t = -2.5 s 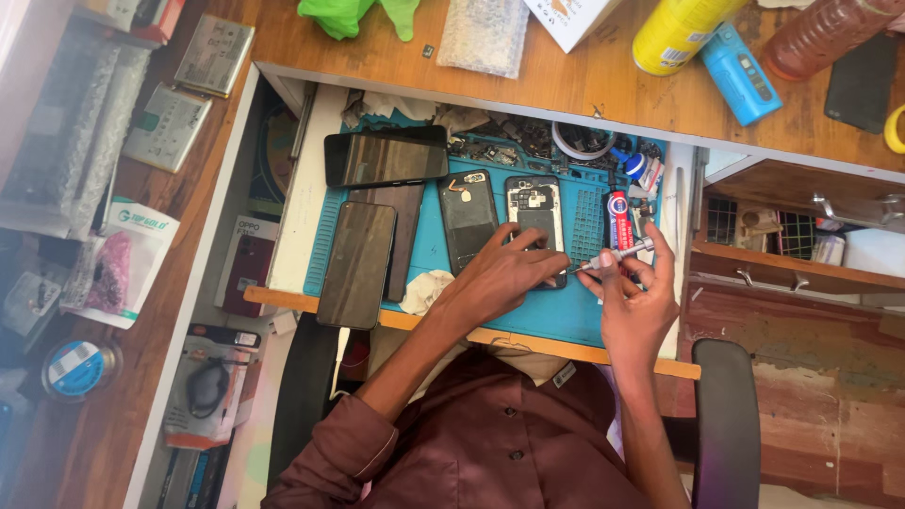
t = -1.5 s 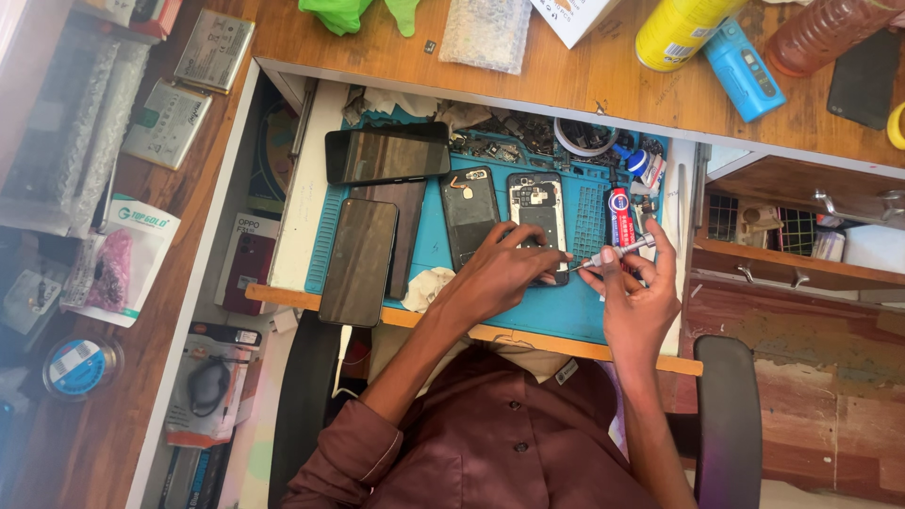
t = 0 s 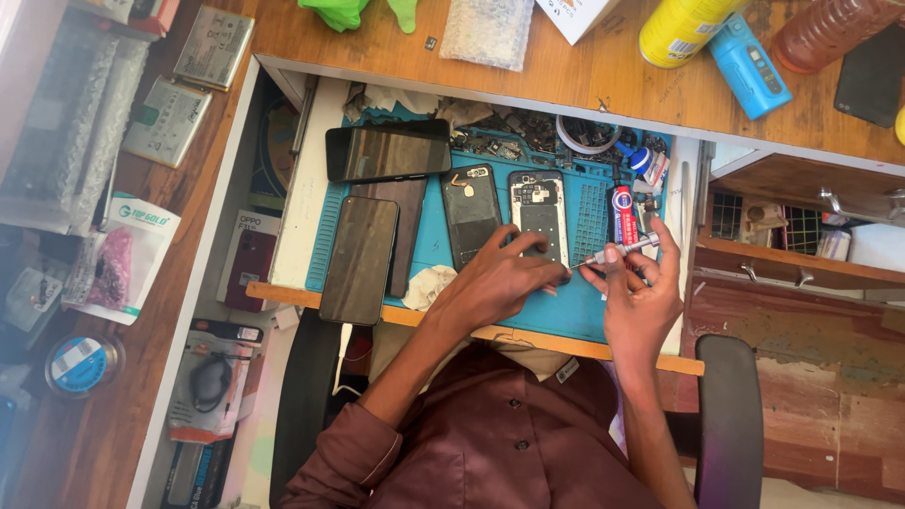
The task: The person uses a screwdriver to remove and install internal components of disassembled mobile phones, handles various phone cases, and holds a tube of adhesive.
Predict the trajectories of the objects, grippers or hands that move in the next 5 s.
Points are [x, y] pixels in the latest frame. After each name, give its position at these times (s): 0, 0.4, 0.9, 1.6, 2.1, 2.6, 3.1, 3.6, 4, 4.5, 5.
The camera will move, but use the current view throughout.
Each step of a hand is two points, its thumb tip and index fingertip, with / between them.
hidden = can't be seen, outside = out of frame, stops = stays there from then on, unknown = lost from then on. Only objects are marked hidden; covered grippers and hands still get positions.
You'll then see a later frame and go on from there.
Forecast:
silver precision screwdriver: [615, 253] [611, 253] [607, 254] [609, 250] [610, 251] [583, 255] stops
left hand: [544, 288]/[560, 278] [538, 292]/[557, 280] [538, 293]/[552, 279] [546, 300]/[555, 287] [544, 301]/[558, 283] [537, 283]/[541, 271] [534, 269]/[538, 263] [533, 266]/[529, 260] [533, 268]/[529, 260] [531, 266]/[534, 257] [533, 268]/[540, 262]
right hand: [611, 253]/[653, 218] [606, 252]/[650, 217] [598, 253]/[644, 216] [603, 249]/[649, 213] [604, 251]/[649, 215] [578, 265]/[592, 230] [594, 275]/[595, 238] [584, 269]/[601, 231] [581, 272]/[585, 235] [575, 271]/[605, 225] [579, 270]/[600, 229]

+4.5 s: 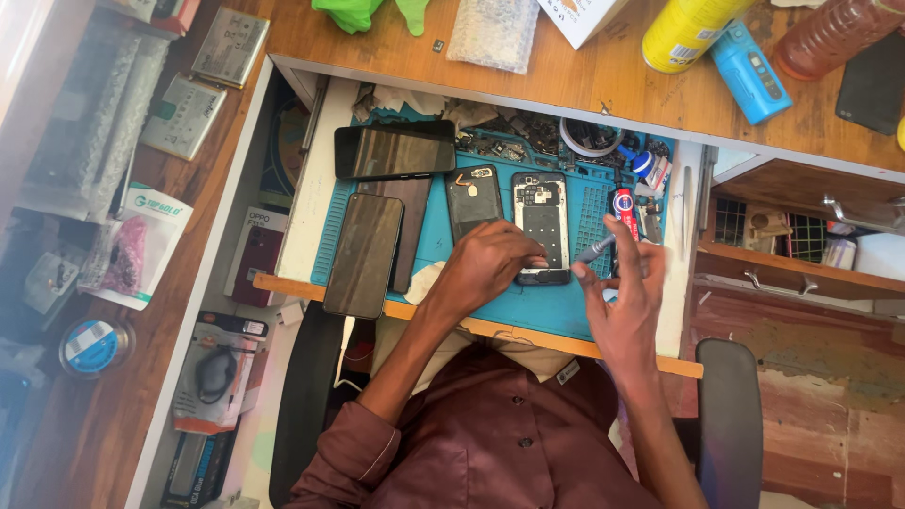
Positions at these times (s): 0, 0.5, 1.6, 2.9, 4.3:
right hand: [578, 268]/[609, 222] [582, 266]/[604, 226] [581, 255]/[638, 219] [575, 256]/[627, 217] [569, 253]/[620, 212]

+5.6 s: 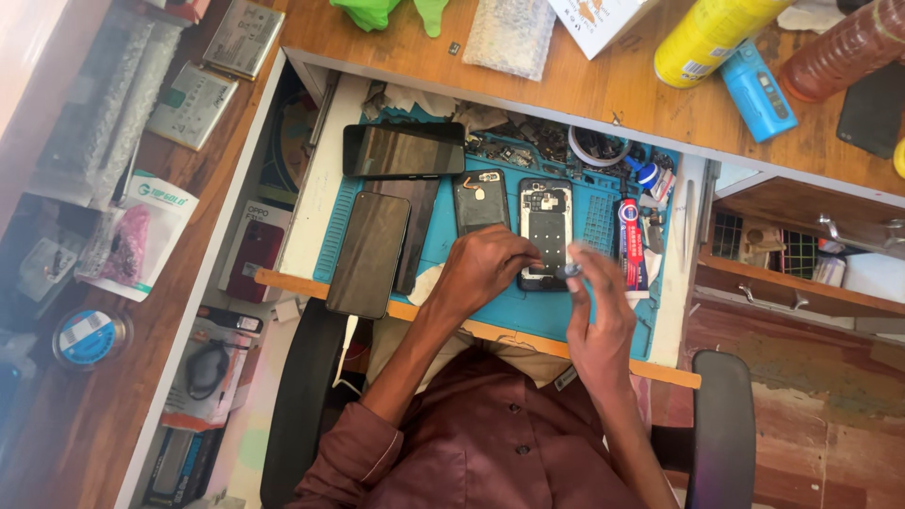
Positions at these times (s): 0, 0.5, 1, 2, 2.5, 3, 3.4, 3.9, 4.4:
silver precision screwdriver: [570, 269] [580, 262] [577, 261] [589, 243] [590, 243] [592, 244] [591, 244] [593, 245] [584, 258]
right hand: [570, 278]/[575, 246] [570, 275]/[595, 237] [572, 270]/[597, 228] [577, 250]/[631, 209] [577, 250]/[632, 209] [582, 250]/[634, 211] [581, 249]/[634, 210] [584, 251]/[641, 214] [574, 266]/[616, 225]

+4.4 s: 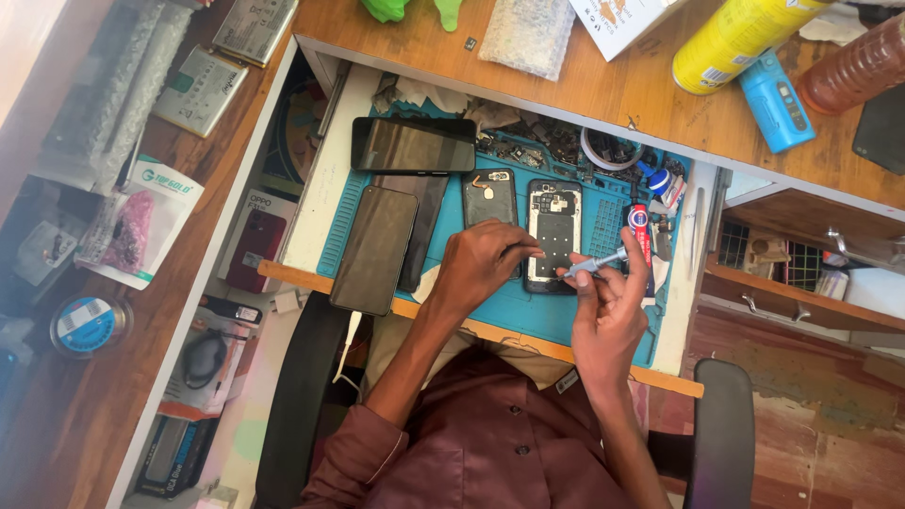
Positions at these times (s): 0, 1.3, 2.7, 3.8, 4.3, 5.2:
silver precision screwdriver: [593, 264] [572, 250] [566, 254] [536, 268] stops
left hand: [535, 252]/[530, 245] [525, 262]/[525, 246] [525, 261]/[526, 243] [519, 232]/[505, 225] [503, 216]/[500, 213] [486, 212]/[476, 206]
right hand: [581, 271]/[627, 232] [547, 248]/[598, 215] [542, 257]/[588, 215] [548, 279]/[537, 247] [549, 276]/[533, 251] [552, 282]/[538, 255]

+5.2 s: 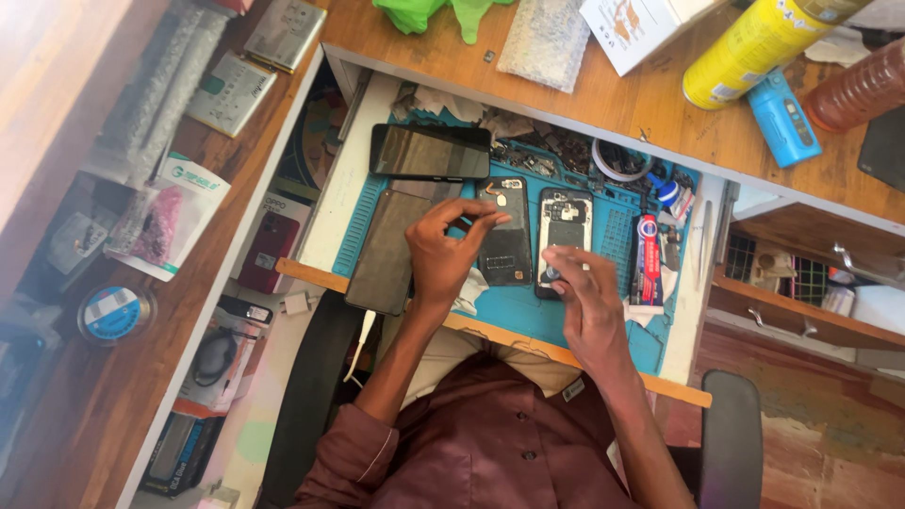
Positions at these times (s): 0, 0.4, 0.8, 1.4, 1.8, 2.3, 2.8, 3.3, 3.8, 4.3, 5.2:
silver precision screwdriver: [550, 273] [547, 276] [547, 270] [540, 274] [584, 243] [576, 238] [580, 238] [611, 274] [604, 270] stops
left hand: [499, 214]/[490, 208] [500, 223]/[491, 216] [511, 230]/[499, 223] [516, 245]/[511, 234] [516, 254]/[518, 245] [524, 259]/[519, 246] [522, 256]/[519, 244] [520, 253]/[523, 242] [538, 292]/[537, 285] [537, 304]/[547, 283] [538, 294]/[540, 280]
right hand: [562, 285]/[550, 258] [558, 287]/[545, 257] [547, 281]/[550, 246] [553, 285]/[537, 250] [569, 252]/[626, 209] [562, 246]/[617, 202] [572, 245]/[624, 205] [600, 279]/[646, 237] [591, 273]/[639, 235] [585, 273]/[635, 234] [582, 275]/[632, 236]

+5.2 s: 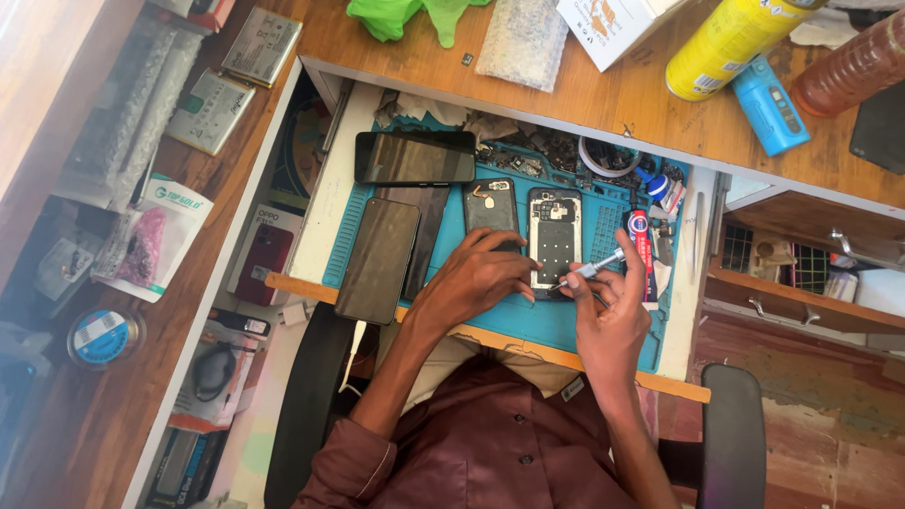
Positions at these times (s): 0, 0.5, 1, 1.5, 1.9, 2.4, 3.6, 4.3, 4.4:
silver precision screwdriver: [588, 270] [575, 273] [564, 289] [561, 289] [559, 285] [560, 280] [578, 256] stops
left hand: [529, 296]/[530, 282] [530, 309]/[524, 290] [526, 287]/[515, 272] [465, 211]/[467, 205] [464, 216]/[467, 209] [522, 263]/[503, 256] [531, 283]/[524, 270] stops
right hand: [571, 276]/[619, 235] [564, 280]/[597, 237] [567, 303]/[574, 269] [562, 305]/[569, 272] [560, 302]/[572, 267] [557, 296]/[567, 261] [566, 265]/[617, 223] [559, 266]/[615, 225] [556, 268]/[612, 228]

